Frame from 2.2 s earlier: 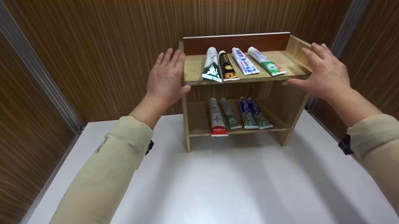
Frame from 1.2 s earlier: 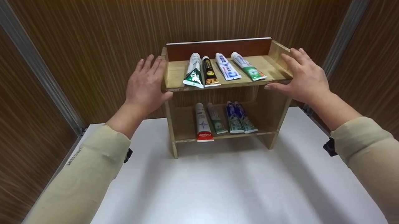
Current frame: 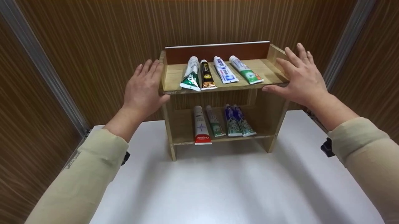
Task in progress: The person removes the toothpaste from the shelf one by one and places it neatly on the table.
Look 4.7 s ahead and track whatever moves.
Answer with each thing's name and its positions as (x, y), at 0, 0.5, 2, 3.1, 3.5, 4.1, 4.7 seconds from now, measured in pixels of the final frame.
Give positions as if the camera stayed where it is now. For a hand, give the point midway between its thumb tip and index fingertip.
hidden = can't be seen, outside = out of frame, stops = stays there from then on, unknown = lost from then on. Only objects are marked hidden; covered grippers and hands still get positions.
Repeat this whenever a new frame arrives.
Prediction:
white and dark green toothpaste tube: (191, 74) (191, 74) (191, 74) (191, 74) (192, 74) (192, 79) (189, 82)
left hand: (170, 78) (171, 78) (186, 81) (200, 79) (200, 79) (199, 83) (192, 86)
right hand: (274, 72) (269, 79) stops

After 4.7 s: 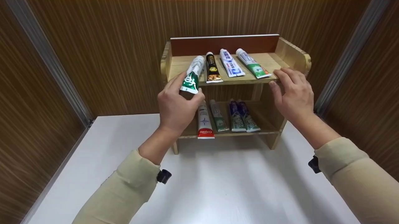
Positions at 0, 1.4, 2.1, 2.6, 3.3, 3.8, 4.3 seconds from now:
white and dark green toothpaste tube: (194, 75) (134, 66) (132, 97) (143, 113) (151, 131) (154, 138) (154, 142)
left hand: (197, 78) (136, 77) (135, 105) (147, 119) (156, 134) (157, 139) (155, 146)

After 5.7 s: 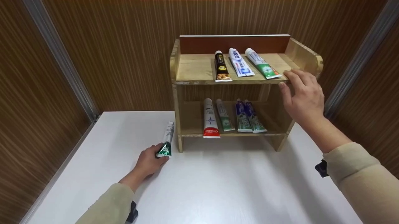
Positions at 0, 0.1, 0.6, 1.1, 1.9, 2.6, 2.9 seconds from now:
left hand: (168, 149) (168, 149) (165, 146) (157, 127) (165, 81) (207, 67) (221, 66)

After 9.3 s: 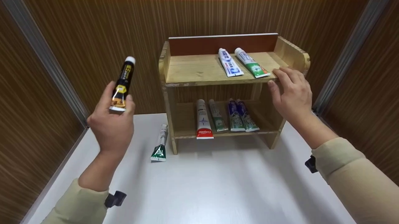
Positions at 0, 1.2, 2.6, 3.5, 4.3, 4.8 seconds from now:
black and gold toothpaste tube: (123, 84) (118, 119) (136, 137) (139, 140) (145, 143) (146, 144)
left hand: (125, 88) (121, 120) (139, 136) (142, 140) (147, 146) (147, 149)

